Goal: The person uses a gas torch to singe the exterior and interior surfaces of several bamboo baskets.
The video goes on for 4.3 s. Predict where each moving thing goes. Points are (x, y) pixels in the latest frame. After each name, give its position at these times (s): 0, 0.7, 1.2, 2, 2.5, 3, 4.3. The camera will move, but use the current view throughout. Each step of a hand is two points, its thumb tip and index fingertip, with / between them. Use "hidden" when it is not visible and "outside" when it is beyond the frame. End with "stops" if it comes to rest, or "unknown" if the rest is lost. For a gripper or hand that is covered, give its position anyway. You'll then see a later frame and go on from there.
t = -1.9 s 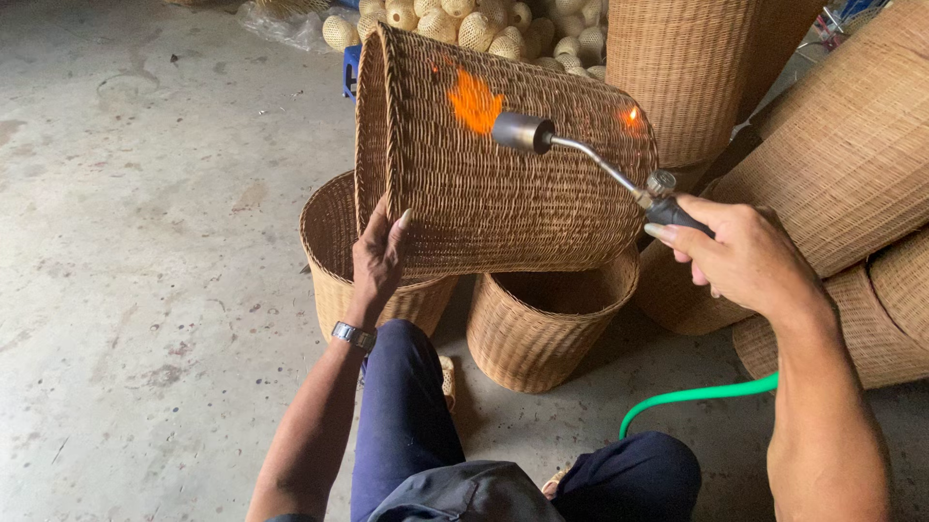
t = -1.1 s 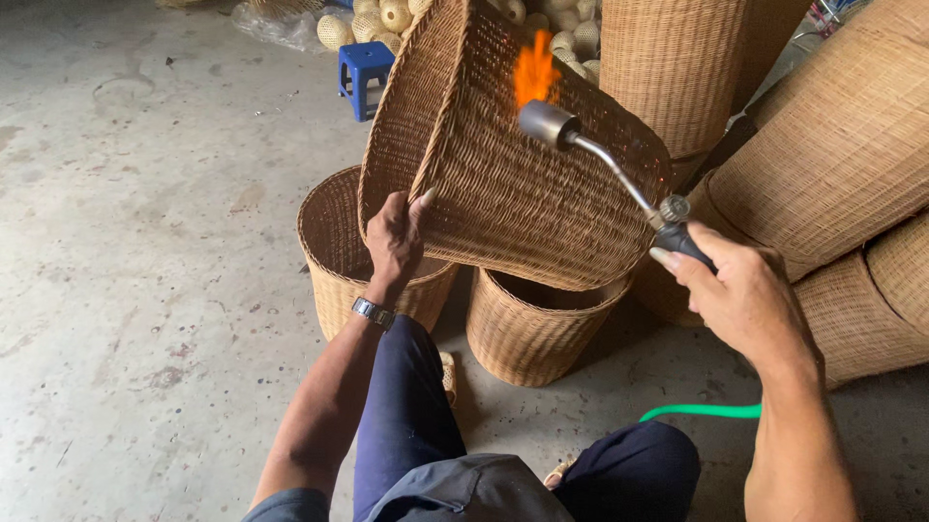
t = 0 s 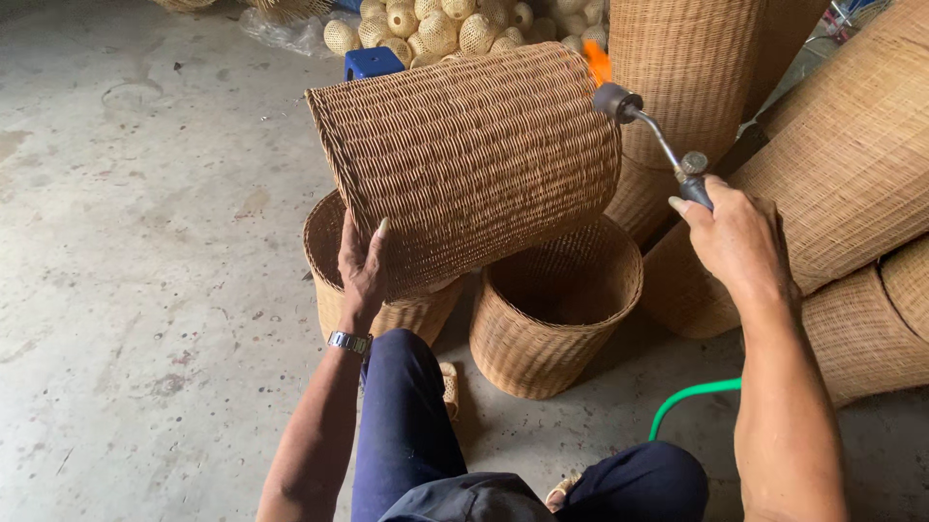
woven bamboo basket: (467, 162) (469, 161) (462, 149) (441, 149) (448, 142) (424, 142) (478, 175)
gas torch with green hose: (663, 142) (660, 99) (565, 168) (553, 173) (555, 180) (589, 151) (681, 220)
left hand: (383, 230)/(356, 199) (409, 259)/(380, 225) (403, 247)/(400, 225) (431, 264)/(413, 226) (414, 257)/(392, 217) (380, 240)/(368, 215) (344, 135)/(351, 130)
right hand: (669, 193)/(690, 193) (684, 148)/(695, 161) (608, 233)/(612, 223) (596, 233)/(605, 231) (594, 248)/(600, 241) (623, 203)/(630, 201) (723, 301)/(719, 277)

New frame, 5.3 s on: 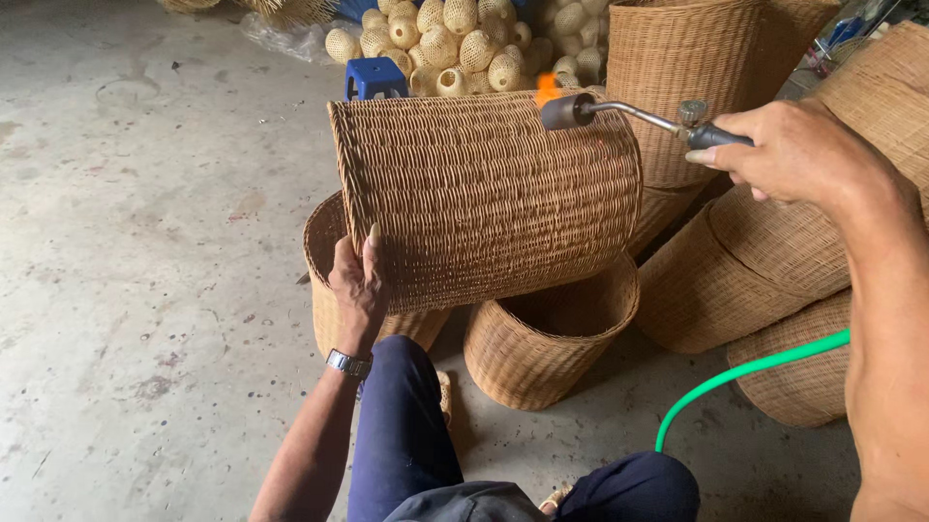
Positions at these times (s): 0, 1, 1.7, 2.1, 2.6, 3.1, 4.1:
woven bamboo basket: (485, 197) (470, 173) (454, 161) (445, 155) (433, 162) (441, 163) (506, 190)
gas torch with green hose: (646, 116) (543, 221) (597, 234) (579, 244) (615, 157) (579, 202) (710, 279)
left hand: (370, 236)/(367, 247) (370, 245)/(357, 222) (392, 251)/(386, 227) (362, 227)/(359, 209) (346, 239)/(346, 221) (367, 256)/(369, 250) (403, 113)/(410, 134)
right hand: (706, 157)/(722, 162) (604, 284)/(608, 270) (621, 307)/(624, 299) (605, 314)/(609, 302) (642, 213)/(648, 211) (621, 267)/(619, 245) (740, 371)/(742, 350)

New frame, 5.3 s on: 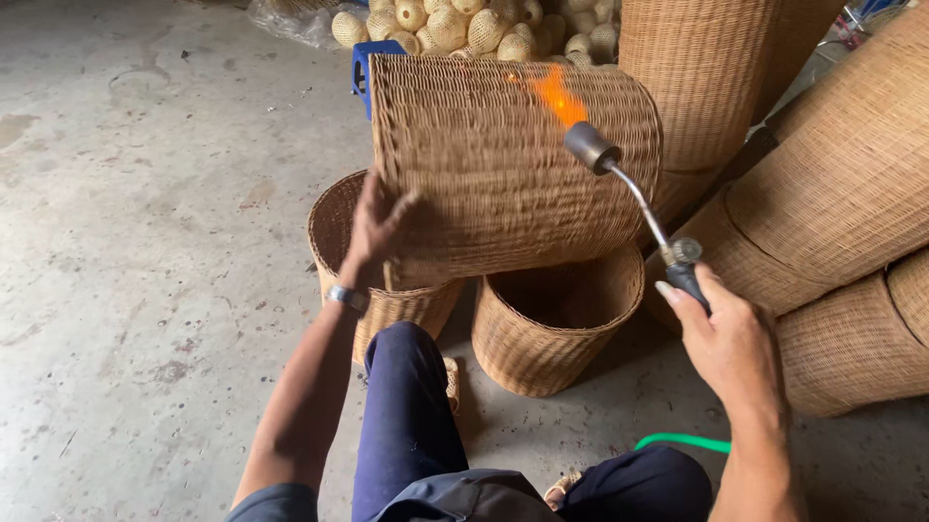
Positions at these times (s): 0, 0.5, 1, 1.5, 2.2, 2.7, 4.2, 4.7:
woven bamboo basket: (511, 167) (496, 160) (495, 157) (499, 163) (496, 167) (481, 157) (493, 156) (468, 148)
gas torch with green hose: (644, 207) (504, 195) (604, 130) (594, 125) (600, 121) (573, 120) (592, 116) (558, 165)
left hand: (408, 190)/(387, 160) (426, 217)/(391, 183) (428, 216)/(423, 215) (430, 228)/(425, 230) (430, 231)/(424, 236) (421, 246)/(418, 235) (438, 261)/(442, 248) (419, 230)/(416, 221)
right hand: (668, 287)/(685, 267) (560, 259)/(568, 232) (648, 183)/(667, 180) (655, 174)/(652, 166) (668, 162)/(664, 164) (615, 167)/(634, 174) (643, 167)/(643, 158) (617, 225)/(619, 228)

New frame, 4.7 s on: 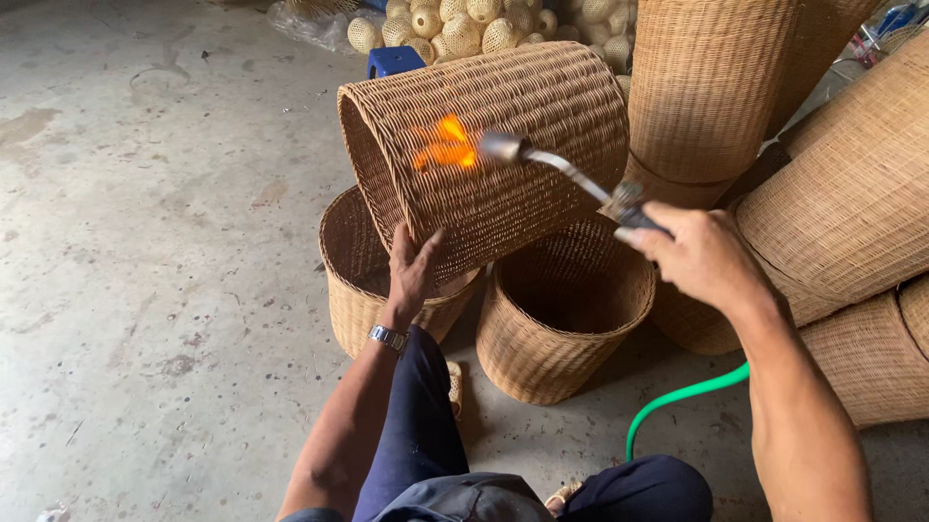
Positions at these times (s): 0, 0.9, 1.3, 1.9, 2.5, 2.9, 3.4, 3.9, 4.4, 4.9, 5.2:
woven bamboo basket: (483, 154) (477, 150) (480, 149) (469, 139) (470, 112) (531, 132) (496, 161) (506, 160) (481, 161) (444, 145) (440, 150)
gas torch with green hose: (575, 174) (682, 182) (573, 265) (562, 272) (687, 303) (783, 319) (645, 272) (527, 222) (636, 248) (675, 302) (682, 302)
left hand: (433, 233)/(429, 225) (427, 251)/(423, 237) (434, 260)/(430, 240) (428, 211)/(435, 222) (474, 101)/(459, 116) (389, 44)/(393, 42) (395, 183)/(386, 165) (416, 236)/(418, 233) (379, 214)/(377, 205) (298, 145)/(289, 120) (291, 134)/(296, 122)
right hand: (633, 236)/(634, 238) (693, 238)/(694, 238) (606, 342)/(600, 325) (582, 349)/(583, 323) (675, 374)/(670, 370) (747, 398)/(742, 392) (646, 363)/(655, 343) (580, 310)/(587, 281) (671, 329)/(671, 313) (693, 378)/(695, 366) (714, 393)/(713, 370)

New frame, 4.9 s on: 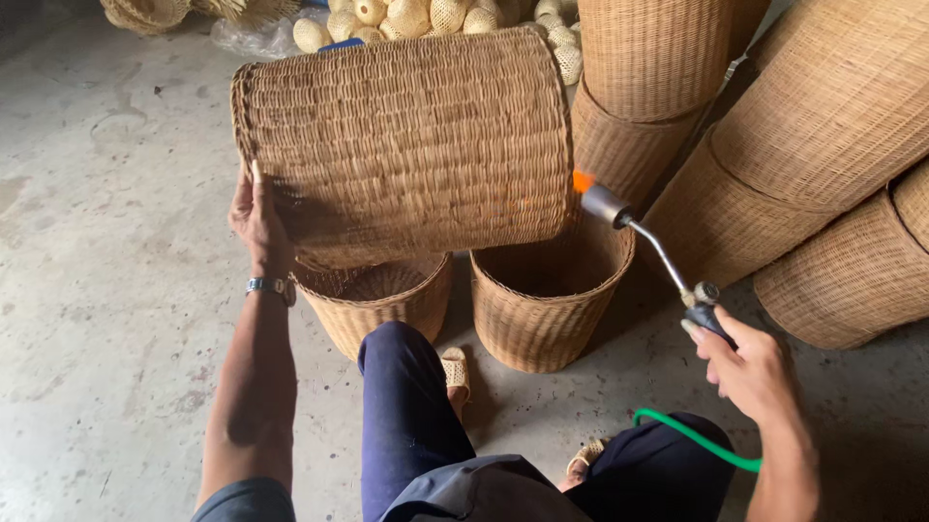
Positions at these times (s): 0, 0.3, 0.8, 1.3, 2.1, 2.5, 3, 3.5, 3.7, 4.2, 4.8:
woven bamboo basket: (406, 145) (405, 150) (402, 156) (388, 160) (384, 148) (386, 149) (391, 132) (396, 141) stops
gas torch with green hose: (666, 260) (674, 258) (680, 180) (633, 107) (619, 163) (622, 221) (641, 274) (648, 267) (632, 262) (609, 219) (609, 171)
left hand: (262, 175)/(250, 152) (254, 165)/(259, 153) (249, 165)/(263, 196) (236, 177)/(254, 204) (232, 181)/(242, 180) (234, 187)/(247, 185) (236, 172)/(258, 192) (240, 181)/(264, 192) (239, 185)/(264, 192) (239, 186)/(265, 198) (238, 180)/(261, 189)
right hand: (695, 335)/(698, 321) (720, 346)/(717, 322) (741, 256)/(725, 246) (679, 171)/(669, 172) (643, 203)/(638, 207) (654, 259)/(650, 266) (681, 324)/(676, 334) (686, 335)/(675, 337) (661, 322)/(656, 319) (624, 262)/(625, 271) (619, 212)/(618, 223)

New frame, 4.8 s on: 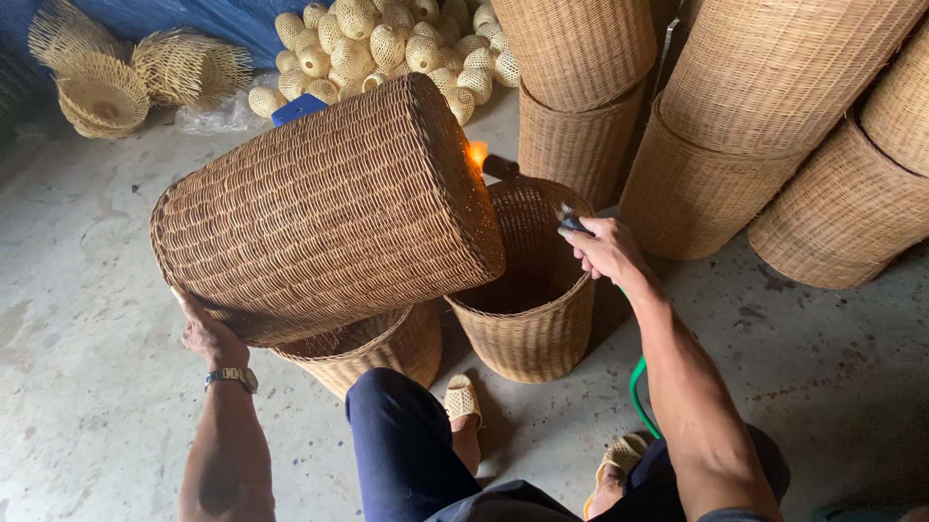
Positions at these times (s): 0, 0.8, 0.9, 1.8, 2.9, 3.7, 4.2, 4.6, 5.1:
woven bamboo basket: (331, 212) (333, 208) (332, 208) (331, 204) (332, 195) (332, 194) (333, 179) (325, 185) (324, 196)
gas torch with green hose: (546, 194) (535, 161) (534, 162) (544, 163) (594, 271) (578, 295) (589, 297) (591, 267) (575, 243)
left hand: (176, 291)/(207, 290) (177, 285)/(217, 295) (177, 285)/(216, 291) (172, 265)/(209, 276) (165, 257)/(202, 266) (169, 256)/(198, 263) (163, 235)/(181, 263) (157, 241)/(180, 254) (153, 253)/(179, 265)
right hand: (566, 233)/(568, 243) (560, 208)/(562, 215) (561, 209)/(568, 219) (588, 226)/(590, 226) (645, 329)/(632, 318) (636, 358)/(624, 342) (639, 350)/(634, 335) (638, 308)/(636, 319) (606, 273)/(607, 283)

